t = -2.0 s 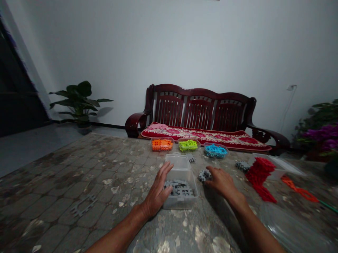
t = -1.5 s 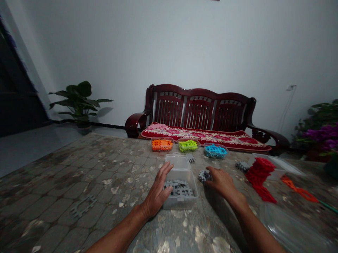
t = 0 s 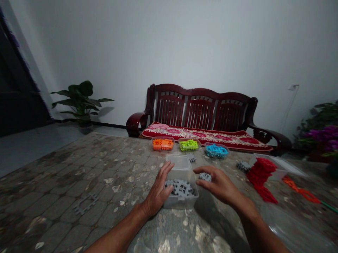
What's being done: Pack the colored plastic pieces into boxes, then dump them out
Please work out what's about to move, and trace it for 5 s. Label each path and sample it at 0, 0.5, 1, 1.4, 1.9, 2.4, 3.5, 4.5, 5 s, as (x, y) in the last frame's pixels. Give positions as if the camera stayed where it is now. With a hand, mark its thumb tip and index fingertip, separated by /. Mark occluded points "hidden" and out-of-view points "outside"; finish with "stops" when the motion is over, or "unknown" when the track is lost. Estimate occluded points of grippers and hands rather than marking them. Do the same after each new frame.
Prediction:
gray plastic piece: (205, 176) (205, 176) (205, 175) (197, 169) (179, 188) (178, 188) (181, 188) hidden hidden
gray plastic piece: hidden hidden hidden hidden hidden (207, 177) (204, 176) (175, 187) (180, 187)
right hand: (198, 181)/(194, 172) (209, 182)/(207, 170) (212, 182)/(208, 172) (202, 176)/(198, 164) (190, 184)/(183, 179) (187, 189)/(176, 186) (211, 183)/(207, 174) (181, 185)/(177, 184) (208, 185)/(207, 175)

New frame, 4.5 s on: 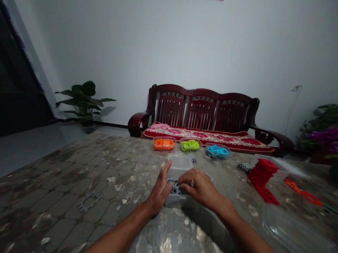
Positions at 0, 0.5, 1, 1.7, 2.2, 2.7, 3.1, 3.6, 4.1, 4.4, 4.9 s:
gray plastic piece: hidden (207, 178) (203, 171) (182, 185) (183, 187) (183, 187) hidden hidden hidden hidden hidden
gray plastic piece: hidden hidden (204, 181) (204, 180) (204, 179) (198, 170) (180, 187) stops
right hand: (182, 185)/(178, 184) (209, 186)/(208, 176) (207, 178)/(205, 168) (196, 180)/(190, 179) (207, 185)/(205, 176) (204, 178)/(200, 164) (197, 182)/(191, 174) (203, 176)/(198, 174) (194, 166)/(198, 155) (188, 160)/(192, 150) (194, 167)/(193, 161)

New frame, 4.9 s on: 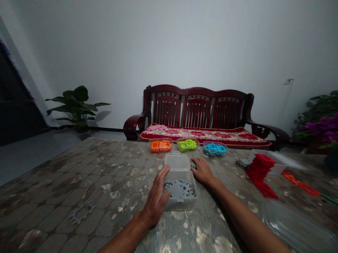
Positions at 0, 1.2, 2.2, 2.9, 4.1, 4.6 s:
gray plastic piece: (193, 164) (200, 171) (182, 188) hidden hidden hidden
gray plastic piece: hidden (209, 176) (205, 176) (185, 188) (185, 188) hidden
gray plastic piece: hidden hidden hidden (204, 181) (203, 171) (175, 187)
right hand: (192, 167)/(191, 161) (202, 177)/(203, 163) (207, 181)/(206, 172) (193, 188)/(189, 175) (204, 176)/(203, 166) (181, 178)/(175, 170)

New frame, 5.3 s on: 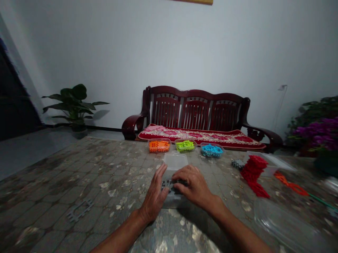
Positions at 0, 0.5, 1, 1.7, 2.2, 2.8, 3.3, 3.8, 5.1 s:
gray plastic piece: (238, 164) (238, 164) hidden hidden hidden (203, 186) stops
left hand: (166, 186)/(165, 167) (169, 190)/(165, 167) (169, 190)/(165, 168) (169, 192)/(166, 170) (170, 191)/(167, 170) (170, 190)/(168, 168) (170, 189)/(168, 169) (171, 190)/(167, 168) (174, 191)/(167, 167)
right hand: (177, 182)/(174, 180) (218, 174)/(214, 164) (227, 163)/(229, 158) unknown

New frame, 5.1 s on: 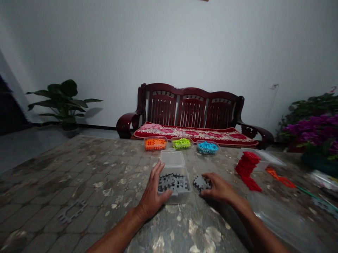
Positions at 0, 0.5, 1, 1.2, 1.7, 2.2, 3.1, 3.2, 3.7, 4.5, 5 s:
gray plastic piece: hidden (204, 194) (202, 188) (200, 181) (170, 183) (174, 183) (174, 183) (174, 183) (174, 183) hidden hidden
gray plastic piece: (200, 182) (198, 182) (198, 182) (198, 182) (198, 182) (198, 182) (198, 180) (197, 180) (199, 175) (179, 183) (179, 183)
left hand: (170, 188)/(163, 165) (170, 188)/(164, 165) (171, 189)/(164, 165) (171, 189)/(164, 166) (171, 189)/(161, 165) (168, 190)/(171, 177) (168, 192)/(172, 181) (168, 191)/(171, 182) (163, 186)/(167, 176) (163, 183)/(165, 167) (164, 185)/(164, 166)
right hand: (204, 193)/(203, 177) (214, 206)/(207, 188) (212, 195)/(207, 189) (204, 184)/(205, 185) (178, 175)/(175, 171) (201, 169)/(198, 167) (200, 192)/(197, 172) (201, 191)/(196, 173) (202, 182)/(199, 170) (187, 183)/(183, 180) (199, 191)/(196, 173)

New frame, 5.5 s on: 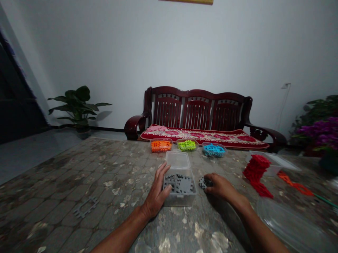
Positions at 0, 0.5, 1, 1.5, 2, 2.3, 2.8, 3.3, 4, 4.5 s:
gray plastic piece: (204, 183) (196, 171) (184, 177) (179, 183) (179, 183) (179, 183) (180, 182) hidden hidden hidden
gray plastic piece: hidden (205, 186) (205, 186) (205, 186) (205, 186) (205, 184) (205, 181) (177, 168) (177, 180) (176, 181)
right hand: (208, 190)/(204, 181) (197, 175)/(192, 168) (192, 177)/(188, 173) (190, 178)/(188, 175) (198, 171)/(195, 170) (205, 196)/(203, 179) (210, 186)/(206, 177) (184, 173)/(176, 167) (188, 165)/(192, 155) (183, 168)/(182, 161)

